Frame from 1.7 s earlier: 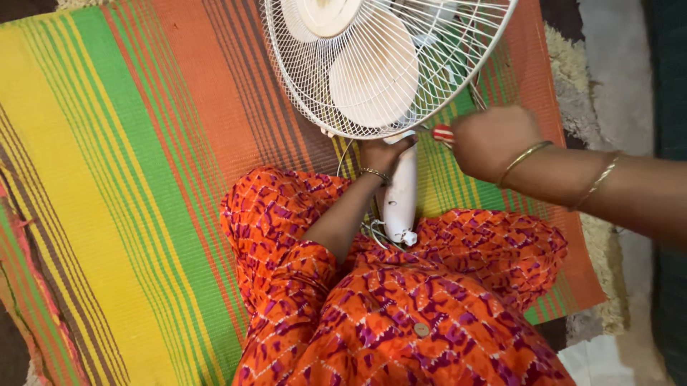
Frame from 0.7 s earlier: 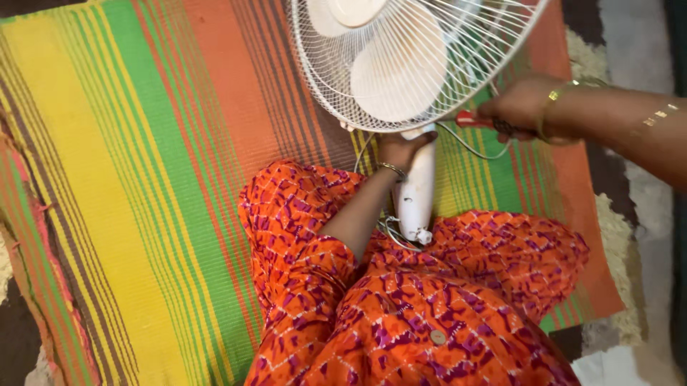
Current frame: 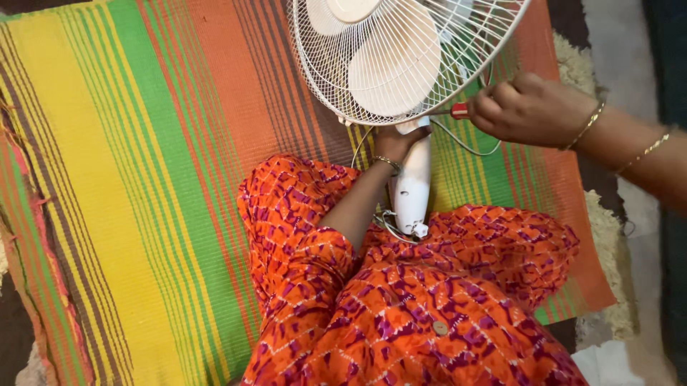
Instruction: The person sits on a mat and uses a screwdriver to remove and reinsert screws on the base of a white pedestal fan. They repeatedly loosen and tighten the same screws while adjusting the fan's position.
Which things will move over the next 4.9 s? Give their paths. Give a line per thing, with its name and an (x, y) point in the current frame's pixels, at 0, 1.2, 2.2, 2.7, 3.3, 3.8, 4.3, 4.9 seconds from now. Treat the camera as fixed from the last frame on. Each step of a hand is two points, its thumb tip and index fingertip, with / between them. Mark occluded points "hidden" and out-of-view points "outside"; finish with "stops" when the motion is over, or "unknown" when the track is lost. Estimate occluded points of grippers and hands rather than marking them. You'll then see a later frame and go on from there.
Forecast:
white pedestal fan: (397, 80) (398, 96) (395, 115) (394, 121) (367, 131) (390, 123) (407, 134) (394, 120)
flag-patterned screwdriver: (459, 110) (465, 163) (473, 147) (469, 149) (491, 216) (471, 228) (475, 224) (439, 228)
left hand: (430, 132)/(399, 116) (428, 156)/(388, 132) (413, 178)/(399, 153) (409, 176)/(394, 150) (382, 154)/(372, 138) (382, 133)/(396, 140) (395, 119)/(409, 122) (399, 124)/(400, 124)
right hand: (497, 110)/(484, 99) (469, 172)/(473, 170) (477, 174)/(484, 155) (492, 166)/(492, 154) (519, 239)/(528, 223) (497, 245)/(503, 230) (498, 241)/(510, 225) (456, 239)/(464, 232)

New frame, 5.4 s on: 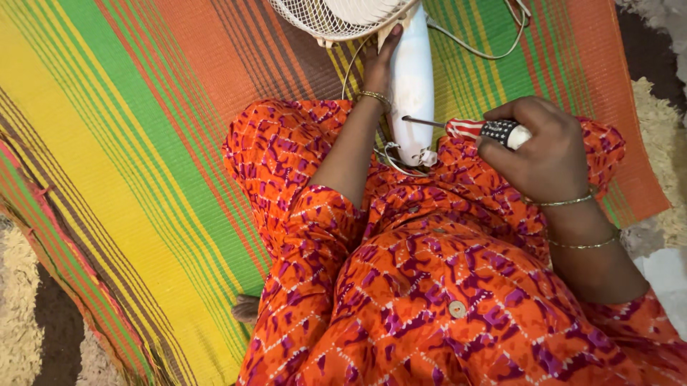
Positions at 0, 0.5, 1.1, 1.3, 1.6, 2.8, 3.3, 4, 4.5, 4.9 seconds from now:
white pedestal fan: (392, 32) (392, 36) (393, 22) (394, 22) (402, 18) outside outside (392, 2) (390, 4) outside
flag-patterned screwdriver: (465, 129) (438, 153) (479, 109) (513, 70) (516, 32) (499, 25) (489, 35) (477, 45) (483, 35) (475, 32)
left hand: (398, 33)/(375, 38) (395, 29)/(385, 36) (401, 34)/(400, 37) (440, 65)/(411, 41) (454, 66)/(394, 38) (450, 79)/(410, 57) (445, 69)/(404, 48) (440, 60)/(416, 47) (438, 69)/(421, 54) (434, 63)/(415, 48)
right hand: (485, 138)/(498, 126) (456, 185)/(452, 170) (507, 110)/(523, 121) (540, 84)/(551, 55) (538, 50)/(558, 13) (527, 41)/(518, 5) (527, 49)/(511, 15) (487, 47)/(491, 43) (511, 48)/(491, 24) (509, 43)/(475, 29)

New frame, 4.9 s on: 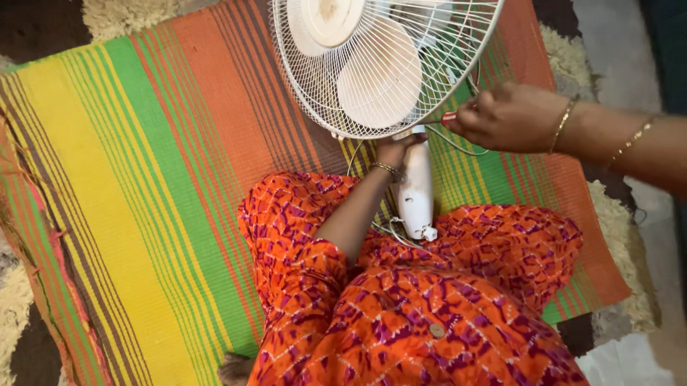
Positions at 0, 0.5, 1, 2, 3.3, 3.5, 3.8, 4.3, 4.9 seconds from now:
white pedestal fan: (389, 91) (385, 88) (386, 88) (388, 89) (396, 90) (389, 89) (383, 82) (374, 72) (380, 72)
flag-patterned screwdriver: (450, 119) (445, 126) (436, 123) hidden (453, 128) (454, 111) (449, 109) (440, 117) (477, 102)
left hand: (426, 139)/(411, 127) (422, 138)/(403, 121) (420, 142)/(407, 125) (417, 143)/(409, 126) (434, 139)/(421, 128) (427, 135)/(417, 127) (420, 132)/(404, 118) (413, 133)/(398, 117) (423, 143)/(377, 120)
right hand: (477, 129)/(449, 117) (465, 139)/(447, 128) (445, 123)/(453, 119) (434, 148)/(440, 144) (473, 134)/(477, 124) (477, 116)/(450, 106) (455, 98)/(477, 99) (449, 138)/(473, 128) (510, 135)/(523, 119)

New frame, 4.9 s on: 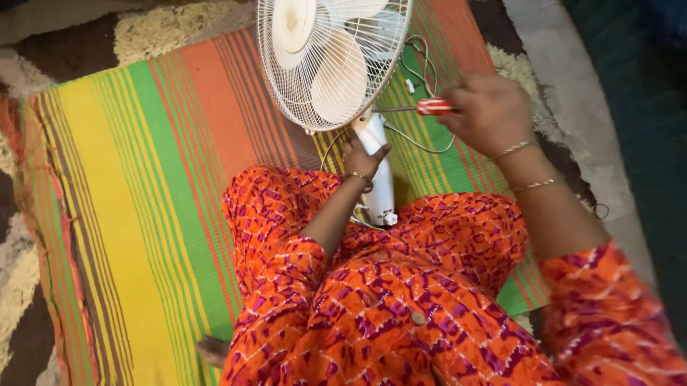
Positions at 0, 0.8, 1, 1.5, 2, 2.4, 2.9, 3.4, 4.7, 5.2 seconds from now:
white pedestal fan: (346, 86) (348, 75) (350, 71) (350, 74) (345, 77) (343, 79) (342, 78) (337, 79) stops
flag-patterned screwdriver: (429, 107) (462, 134) stops
small white plastic knob: (409, 86) (409, 86) (415, 79) (400, 74) hidden hidden hidden hidden hidden hidden
left hand: (387, 147)/(347, 129) (391, 138)/(367, 137) (395, 139)/(351, 141) (395, 140)/(350, 137) (392, 149)/(346, 134) (386, 152)/(341, 134) (386, 151)/(339, 131) stops
right hand: (445, 124)/(453, 109) (417, 112)/(424, 98) (402, 96)/(407, 83) (402, 82)/(407, 79) (387, 76)/(388, 67) (375, 89)/(376, 86) (370, 87)/(371, 82) (367, 94)/(373, 94) (379, 98)/(373, 91) (368, 114)/(365, 107)

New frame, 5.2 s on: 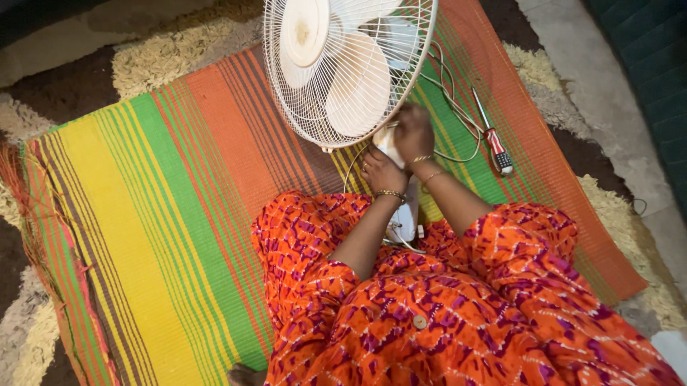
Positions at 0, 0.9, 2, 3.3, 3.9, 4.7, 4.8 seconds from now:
white pedestal fan: (365, 94) (364, 95) (365, 100) (354, 97) (360, 111) (390, 103) (400, 102)
flag-patterned screwdriver: (492, 136) (492, 136) (492, 136) (492, 136) (492, 136) (511, 153) (511, 156)
left hand: (413, 160)/(367, 142) (418, 157)/(367, 139) (345, 150)/(346, 144) (298, 133)/(320, 123) (377, 154)/(341, 148) (408, 151)/(365, 122) (416, 129)/(378, 94)
right hand: (400, 124)/(397, 117) (393, 110)/(396, 95) (393, 108)/(400, 101) (369, 99)/(374, 95) (425, 148)/(425, 151) (489, 158)/(508, 145) (491, 158)/(509, 149)

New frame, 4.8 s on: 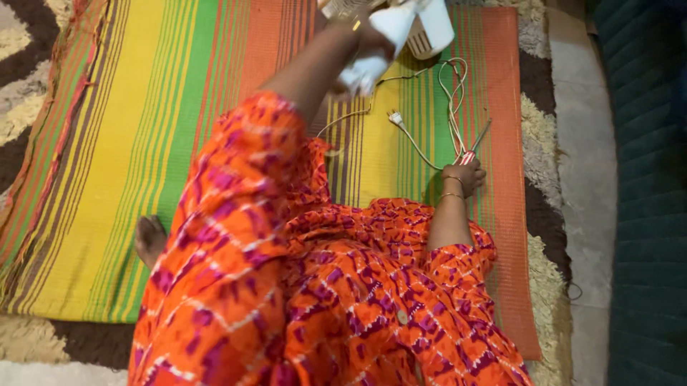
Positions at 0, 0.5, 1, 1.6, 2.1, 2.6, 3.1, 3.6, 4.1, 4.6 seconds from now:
white pedestal fan: (395, 27) (413, 29) (422, 12) outside outside outside (390, 2) (382, 11) (384, 2) outside
flag-patterned screwdriver: (469, 155) (494, 151) (494, 155) (395, 117) (380, 84) (358, 66) (361, 57) (366, 48) (370, 32) (386, 36)
left hand: (395, 56)/(382, 15) (437, 32)/(429, 3) (446, 22)/(438, 11) (396, 37)/(390, 36) (339, 68)/(347, 24) (318, 88)/(320, 38) (315, 64)/(306, 27) (301, 51)/(291, 26) (337, 64)/(315, 24) (351, 65)/(334, 16)
right hand: (456, 162)/(475, 162) (485, 147)/(480, 147) (480, 151)/(474, 154) (385, 140)/(384, 124) (376, 120)/(389, 104) (381, 113)/(390, 95) (391, 95)/(392, 75) (387, 70)/(397, 53) (393, 80)/(399, 62) (406, 72)/(405, 80)

